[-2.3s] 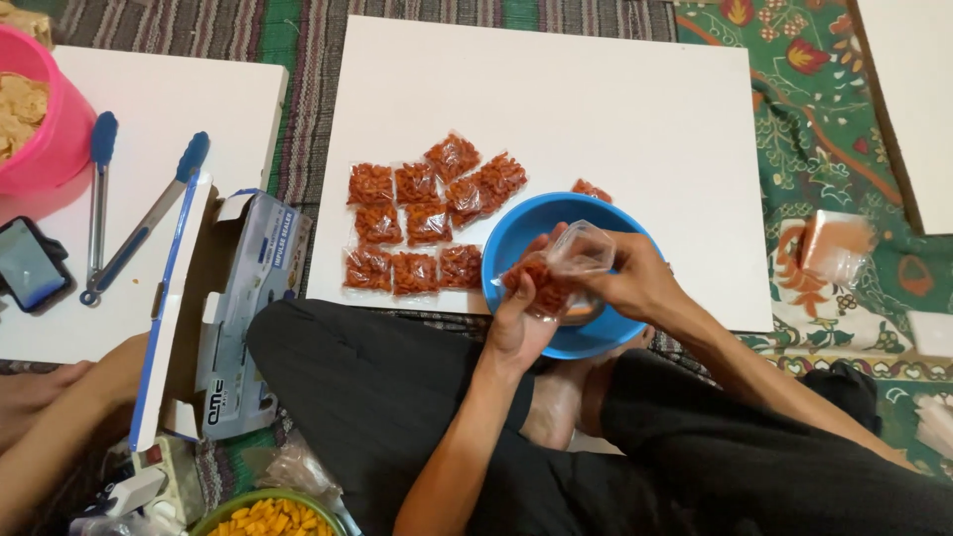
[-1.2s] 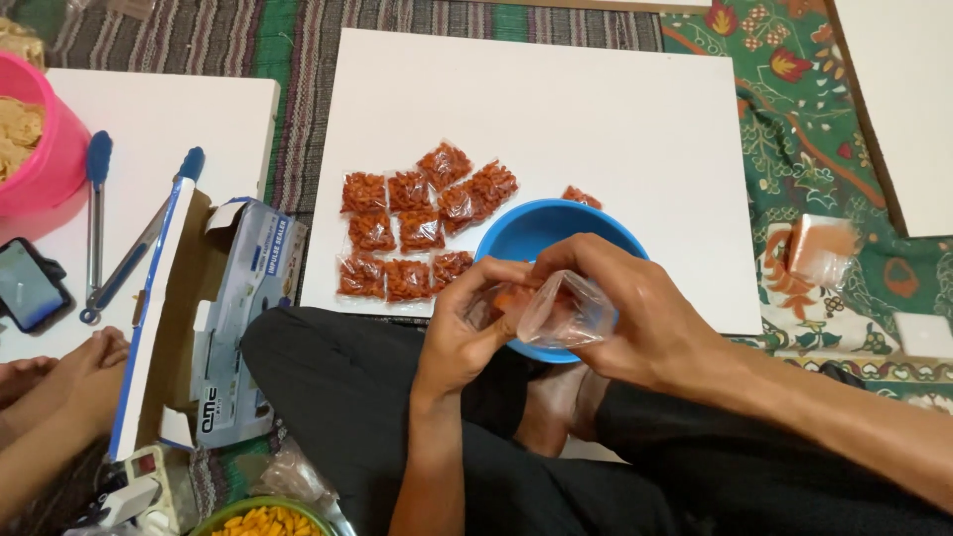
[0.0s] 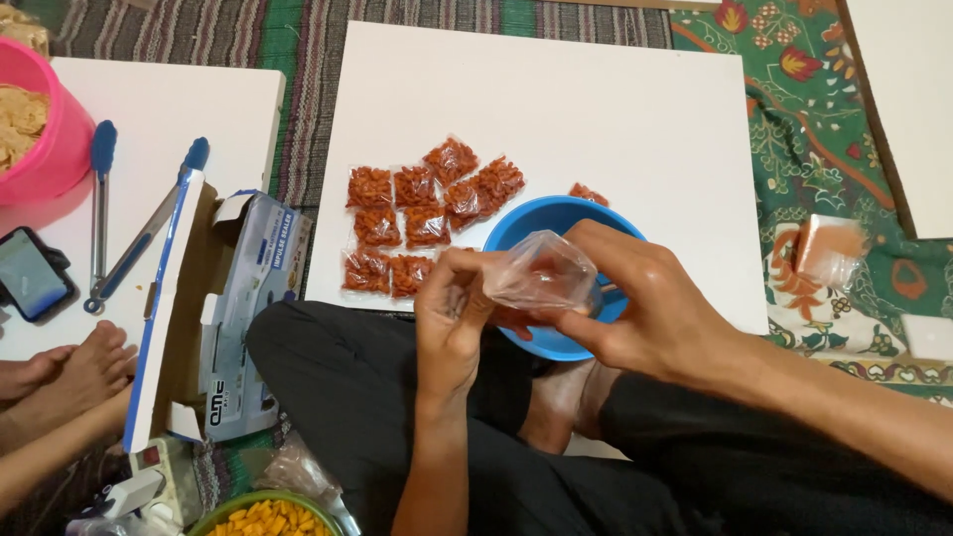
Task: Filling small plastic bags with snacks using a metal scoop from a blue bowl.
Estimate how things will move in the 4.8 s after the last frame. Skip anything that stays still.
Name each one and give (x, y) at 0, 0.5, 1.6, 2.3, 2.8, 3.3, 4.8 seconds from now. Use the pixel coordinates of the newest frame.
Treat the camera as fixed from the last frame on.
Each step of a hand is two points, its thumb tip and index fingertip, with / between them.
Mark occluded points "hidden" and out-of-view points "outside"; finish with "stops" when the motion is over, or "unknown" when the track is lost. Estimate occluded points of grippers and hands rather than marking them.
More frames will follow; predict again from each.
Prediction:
small clear plastic bag of red snacks: (536, 283) (535, 294) (541, 280) (535, 302) (540, 297) (547, 318) (554, 285)
left hand: (493, 285)/(499, 272) (505, 312)/(503, 261) (539, 309)/(524, 252) (544, 320)/(541, 277) (525, 309)/(507, 309) (543, 342)/(539, 325) (537, 287)/(537, 279)
right hand: (549, 320)/(544, 281) (558, 321)/(535, 290) (557, 275)/(544, 270) (560, 304)/(557, 295) (545, 347)/(531, 256) (567, 295)/(552, 293) (583, 290)/(564, 248)

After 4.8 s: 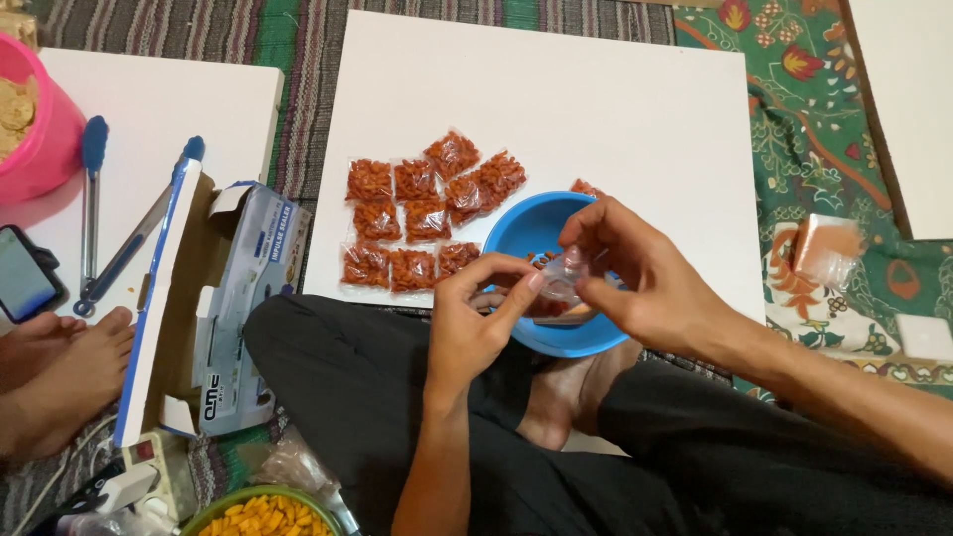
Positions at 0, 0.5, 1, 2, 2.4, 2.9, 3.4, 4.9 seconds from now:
small clear plastic bag of red snacks: (554, 284) (548, 287) (564, 255) (507, 257) (499, 255) (496, 250) (490, 247) (505, 240)
metal scoop: (566, 311) (566, 311) (566, 311) (566, 311) (574, 270) (571, 280) (561, 278) (647, 171)
left hand: (537, 286)/(536, 278) (531, 270)/(530, 267) (511, 225)/(564, 243) (475, 226)/(494, 235) (463, 225)/(490, 230) (465, 222)/(493, 226) (459, 218)/(488, 221) (464, 235)/(494, 223)
right hand: (582, 289)/(565, 248) (570, 272)/(569, 274) (596, 231)/(592, 203) (605, 255)/(599, 227) (613, 275)/(621, 258) (561, 263)/(575, 256) (584, 254)/(586, 245) (699, 117)/(727, 115)

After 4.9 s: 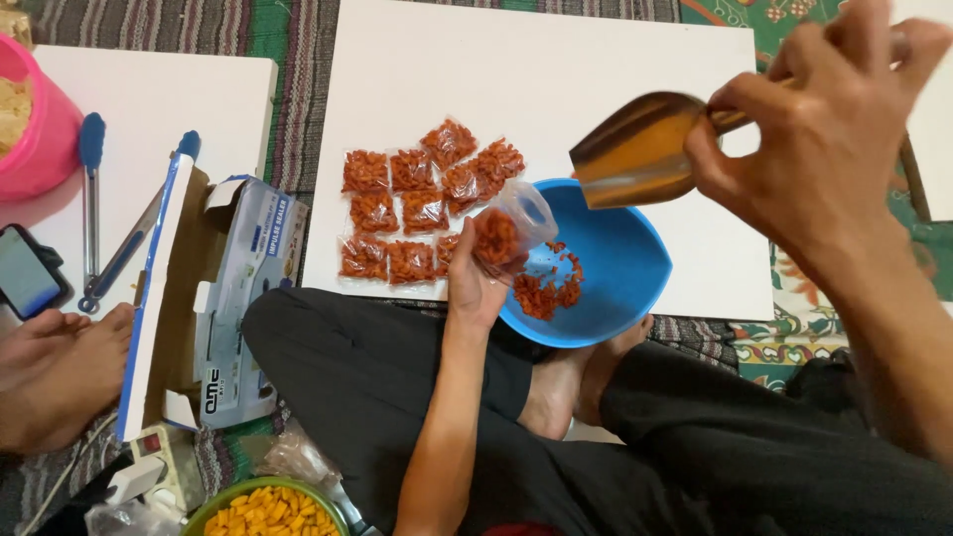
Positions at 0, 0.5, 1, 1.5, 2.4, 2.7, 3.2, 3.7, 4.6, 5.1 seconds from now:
small clear plastic bag of red snacks: (509, 228) (499, 227) (496, 221) (495, 220) (519, 236) (513, 244) (510, 227) (518, 237) (548, 252) (546, 255)
metal scoop: (643, 149) (578, 256) (569, 279) (591, 264) (618, 179) (599, 190) (613, 215) (562, 283) (565, 294) (565, 294)
left hand: (467, 223)/(498, 211) (479, 231)/(483, 212) (476, 225)/(481, 209) (471, 223)/(476, 207) (502, 243)/(507, 210) (500, 247)/(509, 221) (486, 235)/(502, 209) (495, 234)/(496, 206) (532, 245)/(539, 215) (518, 248)/(530, 220)
right hand: (707, 94)/(736, 91) (611, 243)/(612, 229) (599, 259)/(600, 247) (624, 239)/(630, 229) (667, 143)/(689, 124) (658, 149)/(677, 141) (656, 188)/(671, 177) (576, 267)/(576, 220) (584, 244)/(578, 238) (564, 278)/(558, 247)

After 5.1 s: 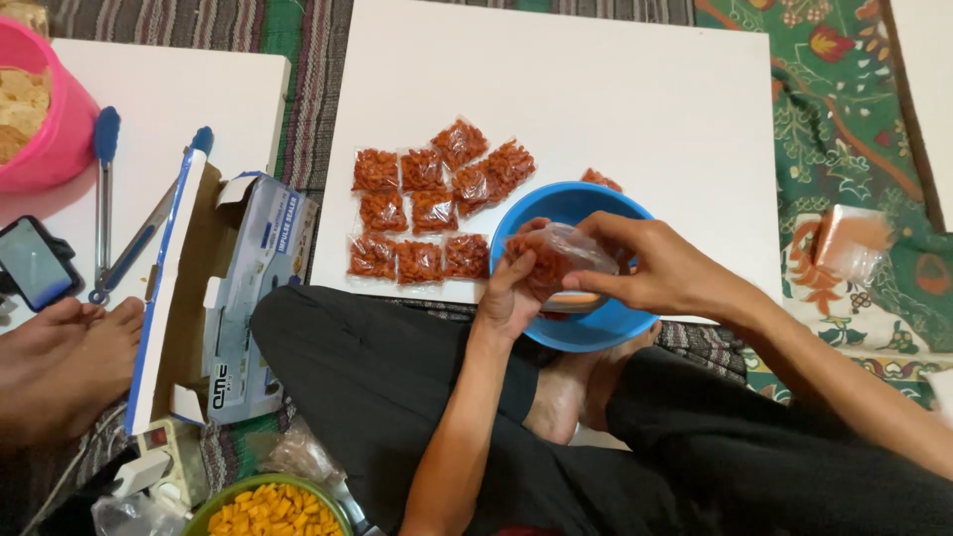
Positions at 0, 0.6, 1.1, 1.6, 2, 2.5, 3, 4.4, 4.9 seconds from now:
small clear plastic bag of red snacks: (557, 258) (549, 268) (569, 271) (575, 285) (578, 285) (579, 286) (594, 296) (557, 257) (545, 239)
left hand: (528, 250)/(541, 222) (509, 244)/(536, 230) (521, 268)/(559, 233) (549, 303)/(555, 273) (592, 334)/(597, 283) (585, 332)/(590, 280) (582, 313)/(592, 284) (533, 291)/(556, 274) (511, 247)/(533, 205)
right hand: (574, 281)/(570, 250) (560, 318)/(554, 259) (607, 267)/(599, 277) (606, 272)/(603, 287) (614, 271)/(610, 285) (617, 250)/(603, 262) (600, 273)/(587, 268) (618, 249)/(601, 182) (587, 274)/(575, 244)

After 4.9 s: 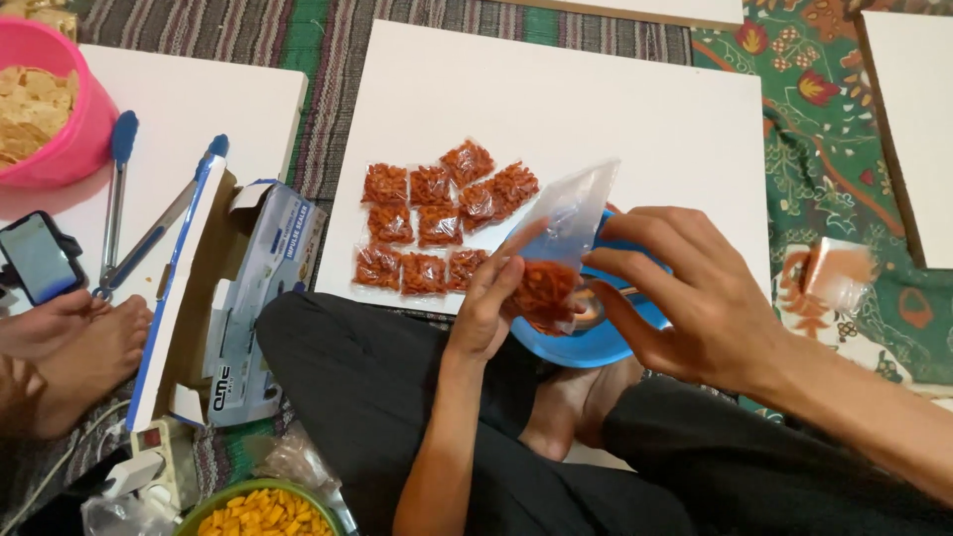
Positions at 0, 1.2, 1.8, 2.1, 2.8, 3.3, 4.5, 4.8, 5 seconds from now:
small clear plastic bag of red snacks: (554, 256) (579, 276) (588, 280) (595, 275) (600, 281) (599, 275) (506, 251) stops
metal scoop: (587, 310) (587, 310) (587, 310) (587, 310) (587, 310) (587, 310) (577, 277) (563, 295) (571, 294)
left hand: (522, 263)/(543, 222) (587, 265)/(594, 280) (565, 266)/(573, 264) (558, 253)/(573, 283) (576, 288)/(590, 247) (547, 246)/(553, 234) (469, 244)/(496, 235) (470, 235)/(500, 230) (470, 233)/(500, 228)
right hand: (599, 293)/(591, 263) (585, 297)/(605, 300) (616, 266)/(607, 269) (621, 249)/(610, 261) (597, 274)/(593, 265) (608, 246)/(598, 250) (612, 262)/(609, 245) (593, 284)/(595, 274) (610, 276)/(611, 273)

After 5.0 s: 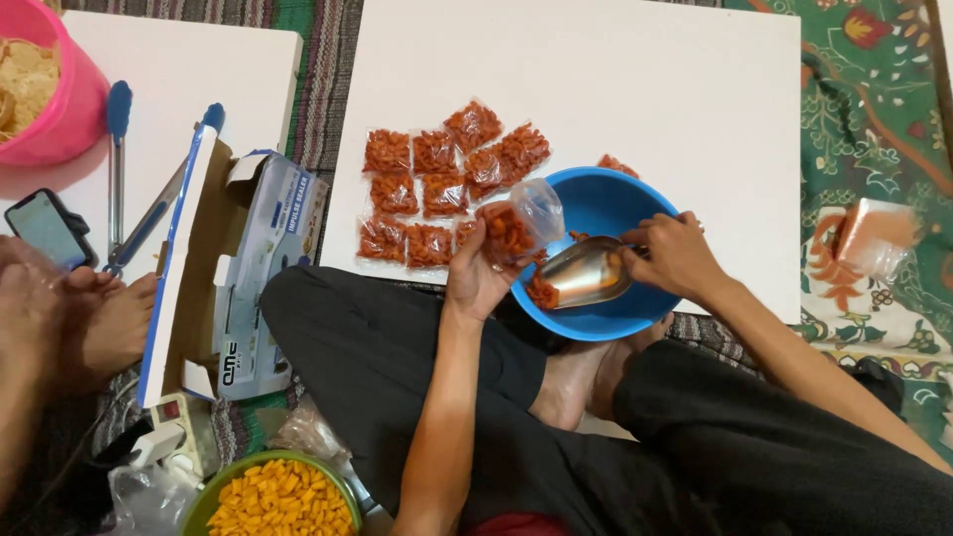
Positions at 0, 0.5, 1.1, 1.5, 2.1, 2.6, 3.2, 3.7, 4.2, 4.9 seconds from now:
small clear plastic bag of red snacks: (520, 225) (527, 225) (547, 231) (534, 228) (519, 230) (508, 229) (531, 238) (545, 250) (527, 241) (508, 223)
metal scoop: (584, 272) (679, 202) (632, 181) (673, 148) (601, 266) (582, 263) (688, 195) (642, 193) (661, 199) (618, 212)
left hand: (477, 213)/(508, 207) (496, 220)/(516, 205) (514, 227)/(536, 207) (500, 225)/(524, 208) (482, 228)/(507, 223) (478, 225)/(499, 214) (512, 242)/(524, 210) (527, 249)/(540, 213) (504, 248)/(513, 226) (479, 226)/(500, 211)
right hand: (626, 253)/(628, 249) (739, 186)/(738, 170) (719, 127)/(718, 111) (783, 107)/(772, 83) (633, 261)/(634, 234) (625, 249)/(632, 246) (742, 190)/(743, 169) (729, 138)/(717, 121) (733, 165)/(743, 144) (649, 208)/(622, 183)

